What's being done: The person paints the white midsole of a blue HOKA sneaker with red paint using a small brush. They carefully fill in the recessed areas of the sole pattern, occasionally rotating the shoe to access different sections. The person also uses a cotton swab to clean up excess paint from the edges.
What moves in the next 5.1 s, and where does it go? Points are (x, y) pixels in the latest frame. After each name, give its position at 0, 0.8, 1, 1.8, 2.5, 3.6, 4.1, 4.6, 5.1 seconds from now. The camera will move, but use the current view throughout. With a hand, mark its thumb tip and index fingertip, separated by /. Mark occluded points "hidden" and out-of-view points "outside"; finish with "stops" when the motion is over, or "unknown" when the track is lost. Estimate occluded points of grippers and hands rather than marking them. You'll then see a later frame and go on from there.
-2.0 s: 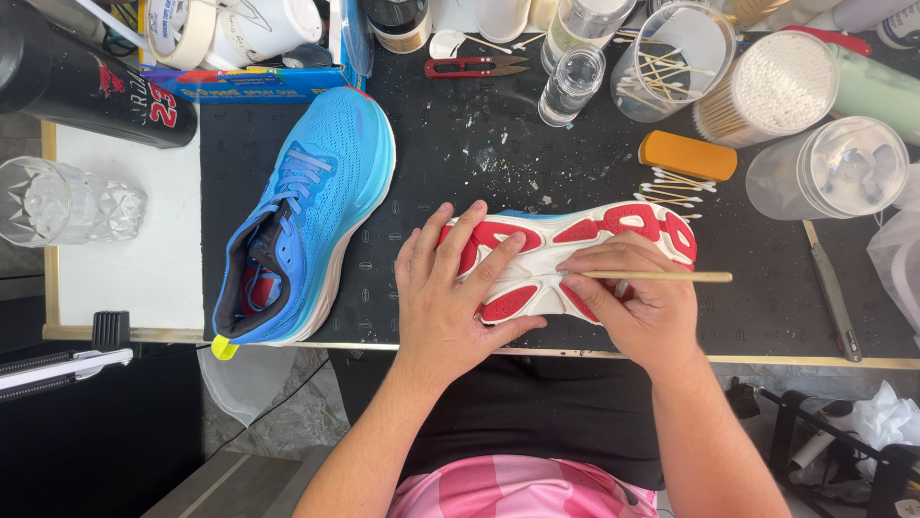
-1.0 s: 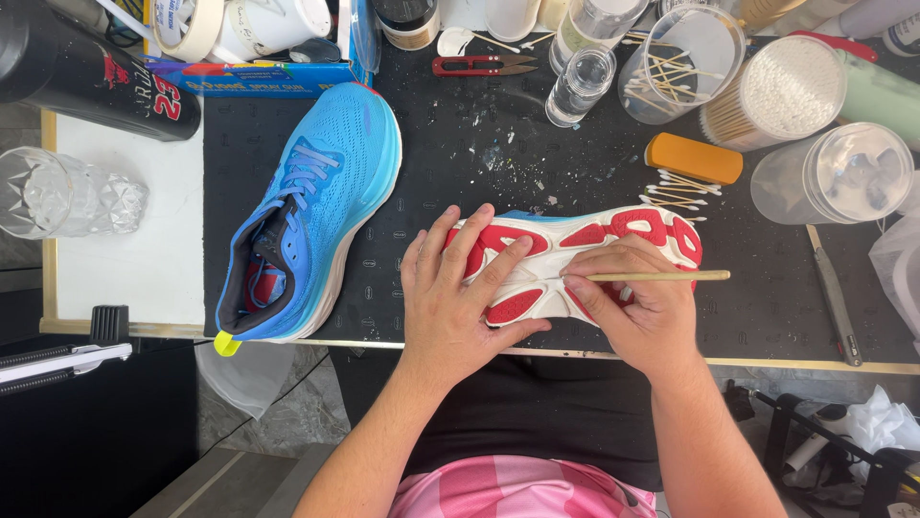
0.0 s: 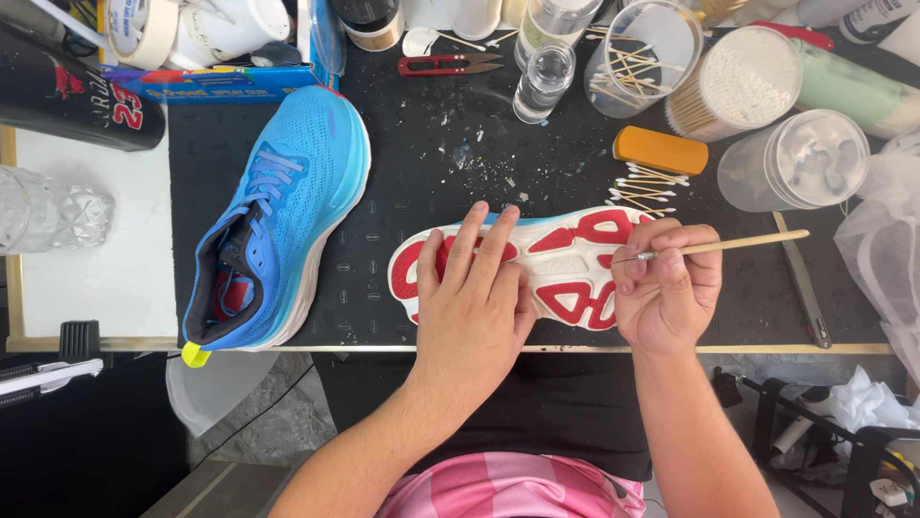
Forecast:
blue HOKA sneaker with red and white sole: (532, 268) (537, 266) (531, 270) (535, 258) (544, 269) (547, 265) (547, 265) (545, 256) (555, 252)
small wooden-handled brush: (713, 246) (699, 273) (696, 278) (641, 305) (828, 294) (726, 264) (715, 259) (712, 263) (814, 288)
left hand: (524, 297)/(512, 278) (465, 302)/(440, 230) (456, 281)/(438, 226) (544, 306)/(541, 293) (551, 325)/(546, 231) (599, 311)/(591, 266) (600, 289)/(596, 270) (524, 325)/(531, 232) (523, 306)/(527, 227)
right hand: (673, 253)/(666, 251) (658, 252)/(665, 252) (656, 257)/(663, 257) (577, 311)/(585, 290) (845, 272)/(798, 303) (787, 236)/(739, 277) (775, 228)/(721, 271) (671, 259)/(677, 242) (877, 281)/(760, 273)

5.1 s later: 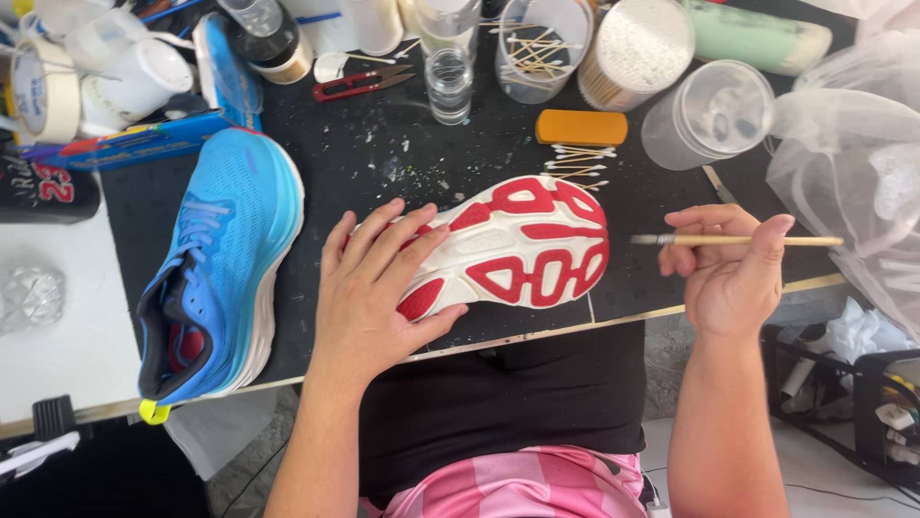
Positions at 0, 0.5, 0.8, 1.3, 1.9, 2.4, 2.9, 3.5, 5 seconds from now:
blue HOKA sneaker with red and white sole: (469, 253) (471, 251) (432, 238) (428, 238) (430, 249) (429, 270) (444, 288) (415, 288) (200, 288)
blue HOKA sneaker with red and white sole: (218, 268) (218, 268) (218, 268) (218, 268) (218, 268) (218, 268) (218, 268) (163, 270) (439, 256)
small wooden-handled brush: (736, 240) (687, 293) (620, 280) (586, 279) (635, 267) (623, 261) (595, 264) (561, 272) (597, 238)
left hand: (460, 309)/(443, 233) (451, 318)/(437, 230) (419, 300)/(397, 217) (420, 304)/(398, 217) (428, 320)/(374, 217) (306, 293)/(290, 256) (373, 375)/(328, 347) (178, 382)/(115, 395) (274, 265)/(300, 233)
right hand: (791, 222)/(685, 234) (635, 278)/(633, 267) (549, 278)/(555, 268) (520, 266)/(528, 259) (566, 252)/(560, 241) (565, 245)/(578, 221) (548, 247)/(577, 225) (503, 273)/(535, 228) (558, 206)/(576, 201)

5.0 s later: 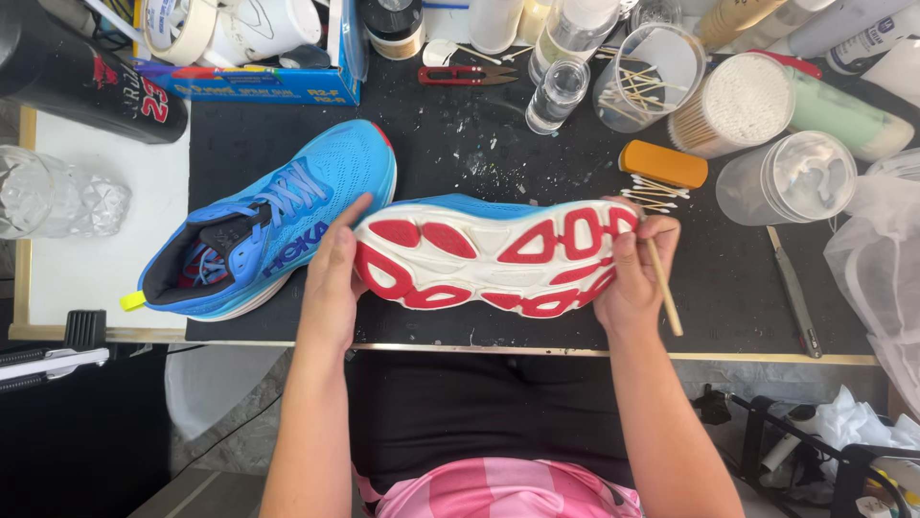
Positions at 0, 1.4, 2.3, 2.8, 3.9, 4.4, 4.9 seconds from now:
blue HOKA sneaker with red and white sole: (496, 256) (496, 249) (495, 249) (487, 251) (473, 256) stops
small wooden-handled brush: (658, 273) (707, 269) (737, 283) (742, 268) (628, 228) (606, 181) (618, 190)
left hand: (352, 227)/(373, 203) (493, 313)/(502, 192) stops
right hand: (628, 234)/(644, 234) (668, 264)/(670, 255) (653, 262)/(668, 253) (661, 256)/(673, 249) (555, 228)/(563, 216) (549, 219)/(554, 207) (551, 229)/(554, 203)

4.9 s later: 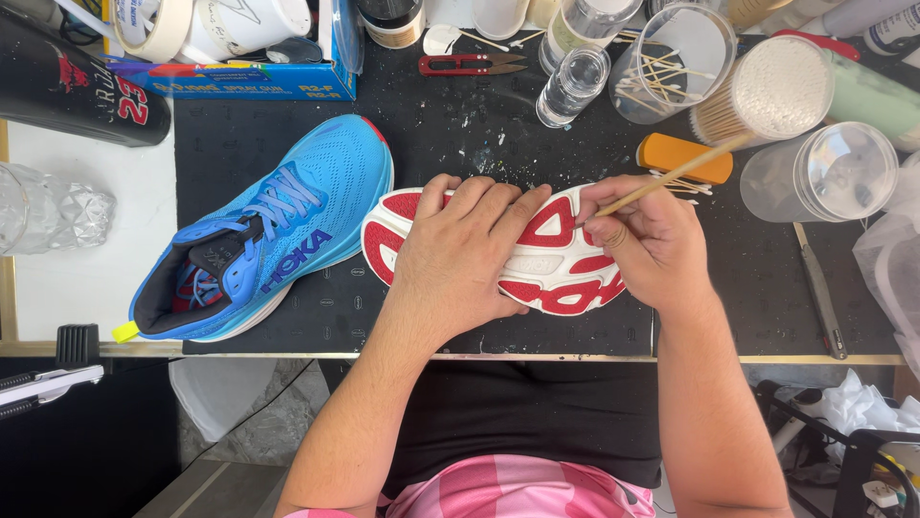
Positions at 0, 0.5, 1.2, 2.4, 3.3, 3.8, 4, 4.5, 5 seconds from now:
blue HOKA sneaker with red and white sole: (503, 249) (502, 247) (502, 249) (503, 248) (504, 250) (505, 250) (504, 249) (531, 221) (525, 237)
small wooden-handled brush: (664, 180) (645, 188) (638, 197) (635, 207) (627, 210) (621, 181) (689, 191) (776, 275) (761, 254)
left hand: (528, 306)/(541, 187) (528, 309)/(540, 186) (531, 308)/(540, 188) (522, 315)/(540, 188) (524, 316)/(542, 187) (521, 318)/(536, 185) (523, 316)/(534, 191) (517, 270)/(531, 220) (498, 271)/(523, 240)
right hand: (589, 223)/(593, 194) (576, 226)/(579, 214) (573, 229)/(576, 219) (563, 237)/(569, 225) (554, 236)/(559, 226) (562, 235)/(565, 227) (610, 230)/(611, 221) (731, 232)/(734, 221) (714, 215)/(708, 198)

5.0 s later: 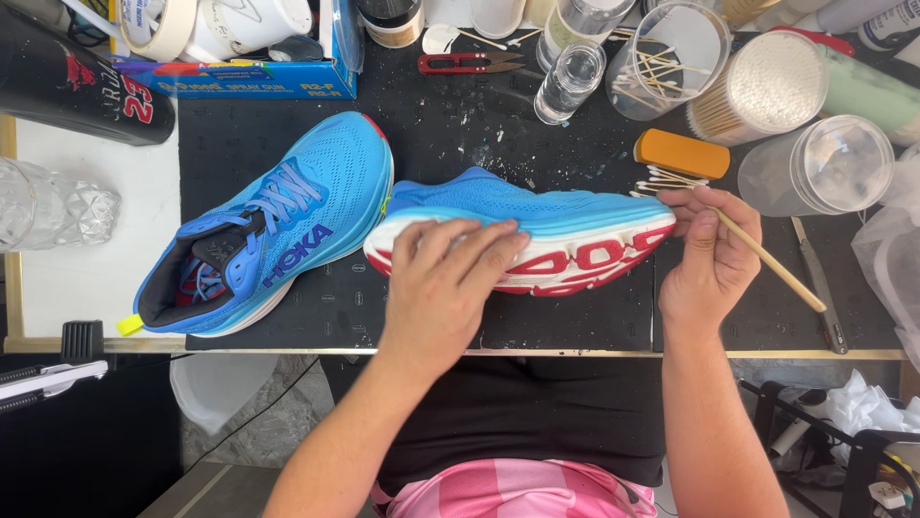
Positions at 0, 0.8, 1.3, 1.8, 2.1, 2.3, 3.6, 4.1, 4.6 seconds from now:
small wooden-handled brush: (755, 249) (666, 207) (650, 192) (643, 175) (637, 177) (640, 182) (617, 216) (613, 207) (613, 194)
left hand: (493, 266)/(517, 234) (508, 250)/(532, 200) (507, 252)/(530, 199) (504, 251)/(527, 197) (497, 235)/(526, 195) (493, 235)/(525, 195) (504, 269)/(504, 259) (492, 205)/(483, 196) (495, 206)/(486, 196)
right hand: (708, 211)/(702, 194) (583, 213)/(590, 203) (569, 202)/(576, 197) (568, 200)/(570, 195) (567, 199)/(571, 198) (567, 199)/(572, 197) (544, 232)/(554, 218) (536, 224)/(546, 216) (546, 225)/(545, 219)

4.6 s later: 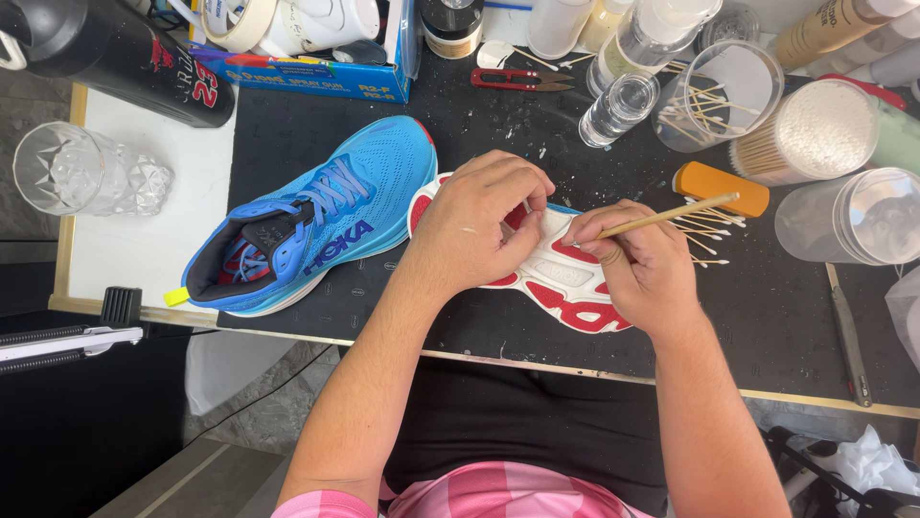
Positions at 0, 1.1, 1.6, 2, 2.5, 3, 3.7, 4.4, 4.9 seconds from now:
small wooden-handled brush: (653, 220) (642, 200) (620, 201) (663, 236) (656, 236) (658, 242) (660, 238) (657, 231) (660, 229)

